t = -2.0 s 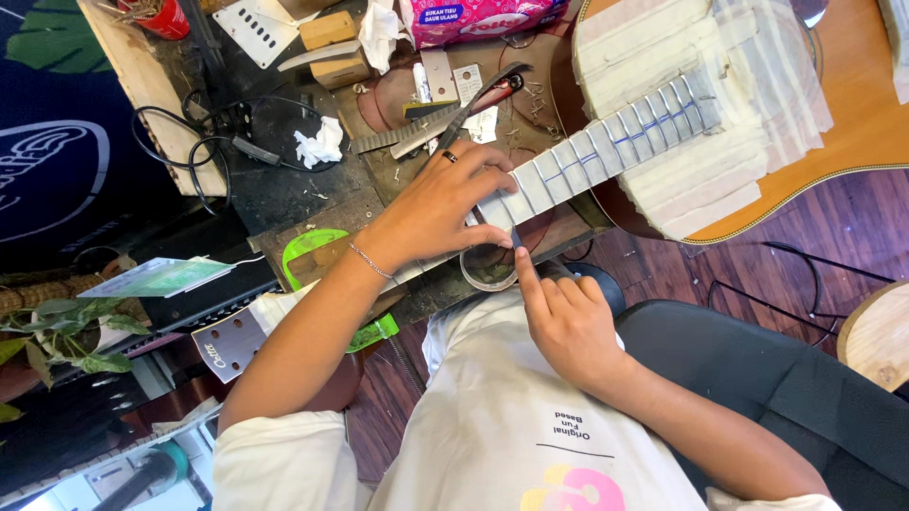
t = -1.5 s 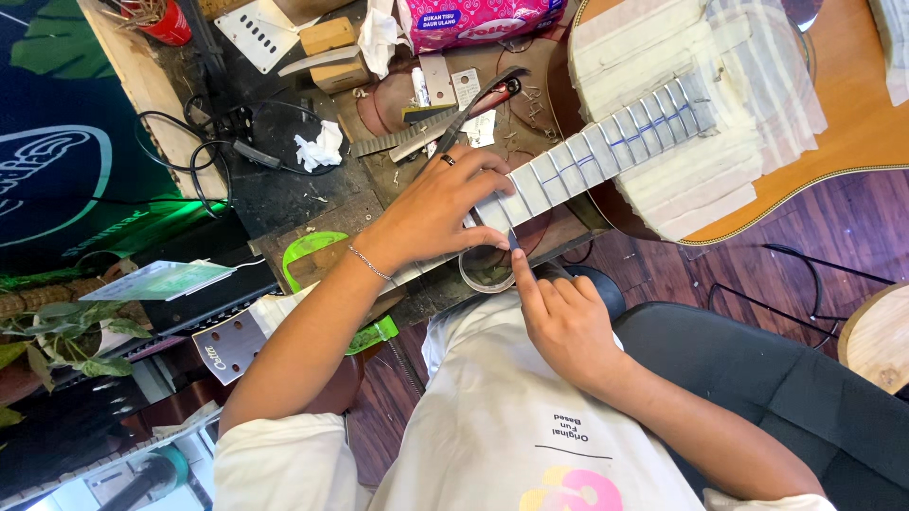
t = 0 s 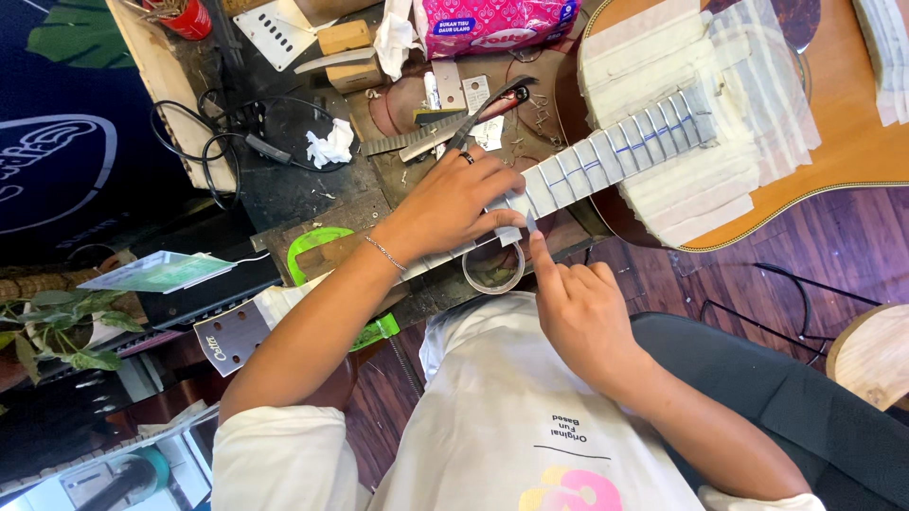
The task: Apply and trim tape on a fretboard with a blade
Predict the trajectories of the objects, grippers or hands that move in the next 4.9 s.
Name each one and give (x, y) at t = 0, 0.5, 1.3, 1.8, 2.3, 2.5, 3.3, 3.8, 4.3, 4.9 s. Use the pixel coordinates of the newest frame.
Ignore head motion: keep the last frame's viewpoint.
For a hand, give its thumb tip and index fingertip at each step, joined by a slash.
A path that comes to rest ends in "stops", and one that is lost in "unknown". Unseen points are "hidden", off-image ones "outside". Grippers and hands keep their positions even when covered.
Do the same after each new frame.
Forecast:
thin metal blade: (531, 224) (569, 223) (510, 224) (508, 219) (511, 216) (505, 220) (518, 211) (511, 222) (504, 220) (516, 213)
left hand: (526, 224)/(518, 189) (528, 222)/(514, 220) (509, 235)/(499, 166) (510, 234)/(504, 176) (512, 228)/(506, 151) (522, 196)/(515, 141) (518, 219)/(504, 179) (513, 234)/(502, 183) (507, 196)/(502, 175) (510, 210)/(497, 190)
right hand: (551, 276)/(531, 238) (579, 271)/(574, 231) (531, 272)/(512, 237) (525, 267)/(507, 230) (530, 266)/(513, 231) (522, 269)/(504, 233) (530, 262)/(515, 227) (535, 271)/(515, 236) (524, 271)/(503, 234) (536, 263)/(517, 228)

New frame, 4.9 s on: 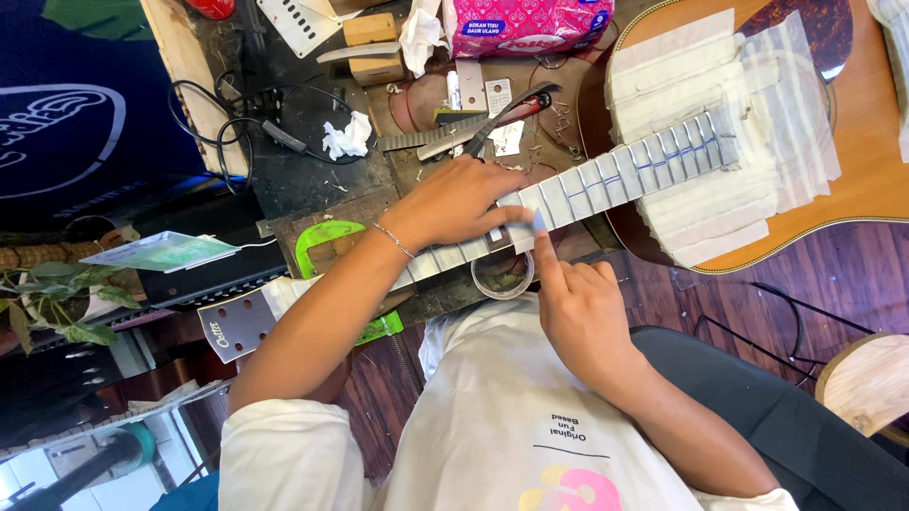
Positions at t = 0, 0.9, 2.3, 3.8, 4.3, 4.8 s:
thin metal blade: (537, 223) (551, 224) (568, 241) (528, 228) (518, 216) (522, 223)
left hand: (532, 220)/(518, 197) (525, 198)/(533, 177) (526, 219)/(549, 190) (501, 160)/(505, 154) (506, 179)/(518, 164) (513, 208)/(529, 181)
right hand: (552, 274)/(537, 238) (569, 274)/(553, 236) (588, 291)/(576, 252) (535, 270)/(527, 240) (523, 261)/(516, 232) (531, 271)/(525, 240)

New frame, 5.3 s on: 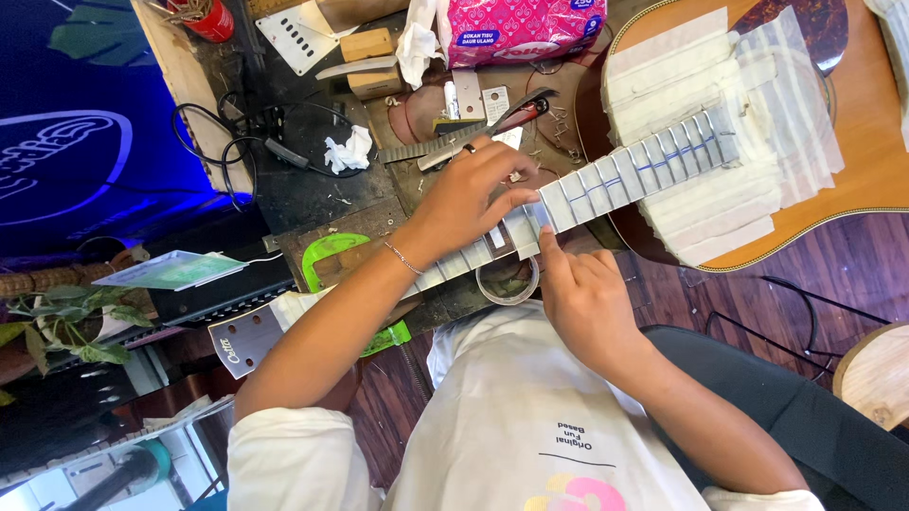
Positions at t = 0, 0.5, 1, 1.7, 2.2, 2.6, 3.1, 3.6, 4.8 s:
thin metal blade: (541, 217) (530, 231) (531, 233) (522, 220) (523, 221) (524, 229) (530, 232) (528, 231) (542, 225)
left hand: (540, 199)/(535, 175) (529, 234)/(534, 189) (527, 228)/(534, 187) (518, 218)/(530, 185) (520, 223)/(530, 187) (525, 232)/(532, 194) (530, 226)/(528, 194) (524, 225)/(532, 186) (513, 201)/(530, 175)
right hand: (551, 263)/(543, 235) (552, 274)/(537, 247) (547, 275)/(533, 247) (533, 264)/(523, 234) (532, 271)/(523, 238) (537, 280)/(527, 246) (542, 276)/(532, 247) (542, 278)/(531, 246) (556, 263)/(546, 235)

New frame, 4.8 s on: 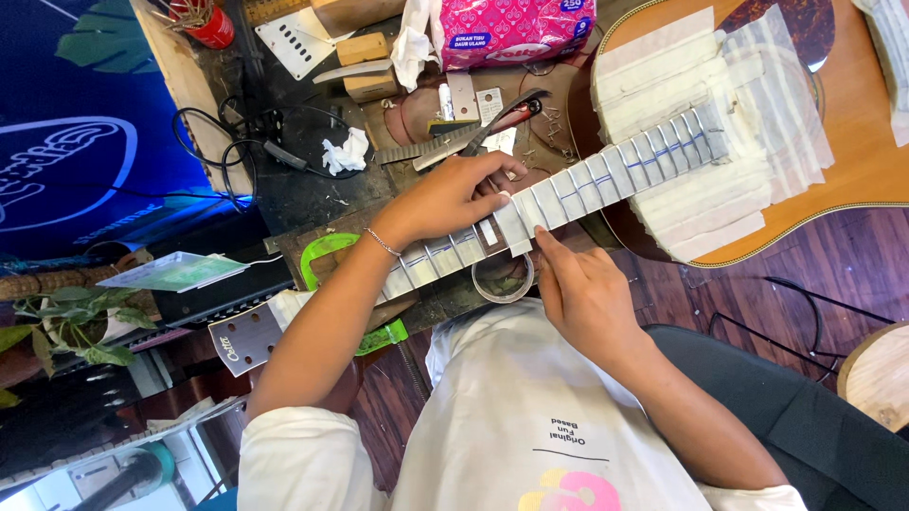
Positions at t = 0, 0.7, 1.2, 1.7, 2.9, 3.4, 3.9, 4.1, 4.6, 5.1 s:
thin metal blade: (534, 223) (512, 216) (517, 228) (535, 207) (520, 226) (513, 217) (514, 223) (515, 226) (536, 206) (519, 226)
left hand: (505, 199)/(522, 174) (500, 192)/(517, 166) (509, 231)/(520, 181) (525, 189)/(522, 166) (497, 176)/(500, 167) (493, 209)/(510, 177) (504, 228)/(517, 190) (507, 229)/(518, 190) (530, 201)/(527, 185) (502, 210)/(519, 179)
right hand: (548, 260)/(537, 232) (524, 259)/(512, 231) (529, 275)/(519, 247) (548, 249)/(540, 224) (538, 266)/(522, 243) (526, 261)/(512, 234) (530, 269)/(515, 243) (530, 271)/(517, 244) (553, 253)/(541, 224) (541, 268)/(524, 245)

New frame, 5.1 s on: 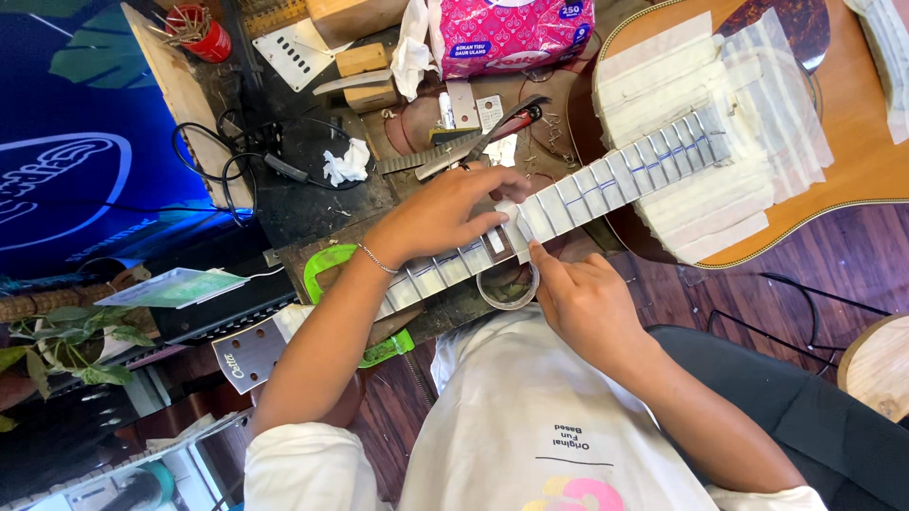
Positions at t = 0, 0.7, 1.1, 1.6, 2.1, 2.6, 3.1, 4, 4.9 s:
thin metal blade: (527, 233) (532, 237) (529, 233) (543, 233) (576, 250) (572, 250) hidden hidden (557, 242)
roll of masking tape: (507, 282) (507, 282) (507, 282) (507, 282) (507, 282) (507, 282) (507, 282) (507, 282) (520, 302)
left hand: (511, 218)/(528, 187) (514, 201)/(525, 180) (519, 227)/(532, 196) (518, 218)/(533, 194) (519, 193)/(518, 183) (500, 171)/(507, 153) (495, 156)/(492, 144) (499, 236)/(495, 204) (459, 215)/(459, 209)
right hand: (551, 274)/(533, 252) (555, 274)/(538, 254) (553, 274)/(537, 253) (564, 272)/(552, 249) (593, 293)/(585, 266) (582, 272)/(578, 251) (547, 241)/(561, 241) (517, 257)/(500, 208) (532, 279)/(545, 271)

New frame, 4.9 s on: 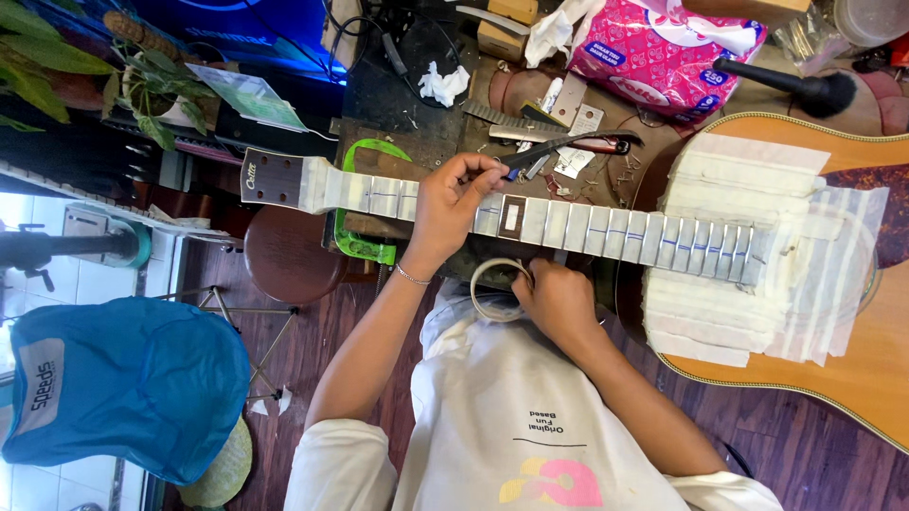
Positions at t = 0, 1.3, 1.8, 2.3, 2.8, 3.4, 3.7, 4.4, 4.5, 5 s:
roll of masking tape: (500, 290) (519, 256) (508, 279) (502, 295) stops
left hand: (495, 172)/(499, 168) (507, 258)/(519, 215) (500, 264)/(495, 265) (520, 186)/(509, 186) (530, 183)/(522, 181) (532, 189)/(537, 163) (531, 184)/(542, 168) (531, 187)/(524, 189) stops
right hand: (522, 277)/(537, 280) (510, 297)/(526, 292) (485, 315)/(493, 323) (501, 272)/(481, 303) (504, 264)/(480, 295) (502, 275)/(482, 305) stops

